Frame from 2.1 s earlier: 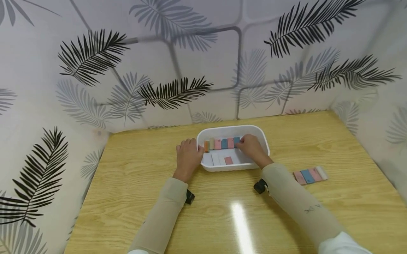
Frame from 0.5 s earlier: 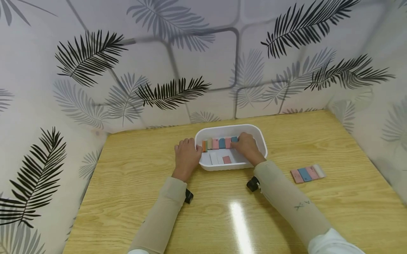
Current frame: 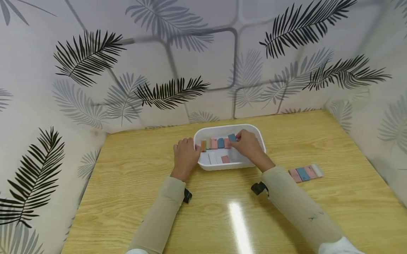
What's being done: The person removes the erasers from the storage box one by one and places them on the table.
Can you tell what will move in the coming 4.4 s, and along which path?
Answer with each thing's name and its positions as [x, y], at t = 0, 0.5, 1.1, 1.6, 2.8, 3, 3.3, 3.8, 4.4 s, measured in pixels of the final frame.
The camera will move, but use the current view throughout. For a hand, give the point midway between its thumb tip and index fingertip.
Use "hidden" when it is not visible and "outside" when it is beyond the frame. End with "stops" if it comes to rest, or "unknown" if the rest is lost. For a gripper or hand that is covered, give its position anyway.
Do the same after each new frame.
blue eraser: [232, 138] [248, 141] [288, 150] [290, 167] [287, 174] stops
right hand: [232, 140] [247, 142] [283, 149] [285, 167] [283, 172] [283, 172] [283, 172] [283, 174] [250, 150]

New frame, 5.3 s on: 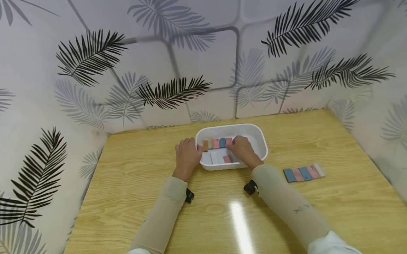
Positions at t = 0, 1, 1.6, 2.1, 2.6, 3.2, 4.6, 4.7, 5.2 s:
pink eraser: [229, 143] [229, 142] [229, 139] [248, 140] [288, 156] [324, 177] [326, 177] [326, 178] [328, 183]
right hand: [231, 146] [229, 142] [229, 140] [248, 141] [283, 154] [316, 172] [310, 168] [299, 163] [248, 152]

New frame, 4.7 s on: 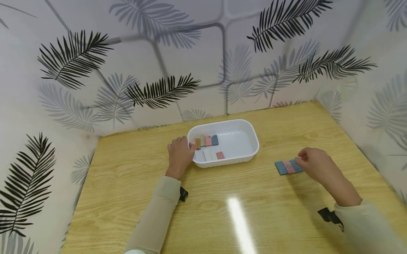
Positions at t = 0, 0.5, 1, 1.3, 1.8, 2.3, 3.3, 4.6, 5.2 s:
pink eraser: [220, 155] [220, 155] [220, 155] [219, 156] [219, 155] [220, 150] [283, 151] [308, 173] [310, 176]
right hand: [289, 156] [239, 148] [221, 153] [220, 152] [219, 152] [222, 148] [277, 147] [303, 174] [276, 156]

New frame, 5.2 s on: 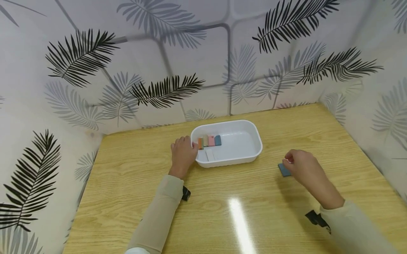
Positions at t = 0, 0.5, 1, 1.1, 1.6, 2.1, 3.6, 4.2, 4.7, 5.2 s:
white eraser: [216, 155] [216, 155] [216, 155] [216, 155] [213, 153] [213, 152] [254, 146] [290, 164] [309, 181] [307, 178]
right hand: [279, 158] [236, 149] [218, 154] [217, 154] [215, 153] [215, 152] [253, 146] [284, 162] [301, 175] [300, 175]

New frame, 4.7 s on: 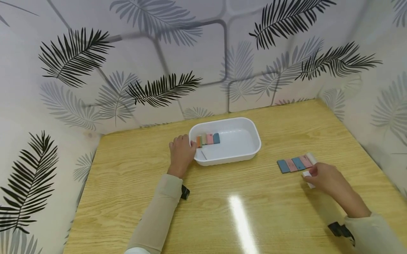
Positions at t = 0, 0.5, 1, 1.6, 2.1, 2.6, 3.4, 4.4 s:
right hand: [300, 172] [299, 172] [298, 173] [271, 154] [235, 142] [220, 140] [217, 138] [221, 134]

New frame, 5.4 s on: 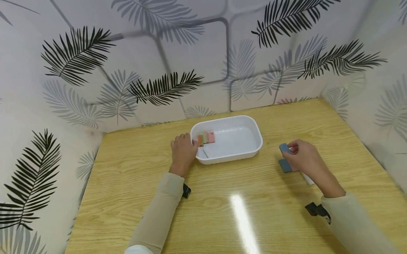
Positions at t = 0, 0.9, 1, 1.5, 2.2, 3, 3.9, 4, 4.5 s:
rounded blue eraser: [285, 149] [300, 176] stops
right hand: [279, 148] [293, 174] [293, 174] [292, 173] [268, 153] [221, 140] [212, 138] stops

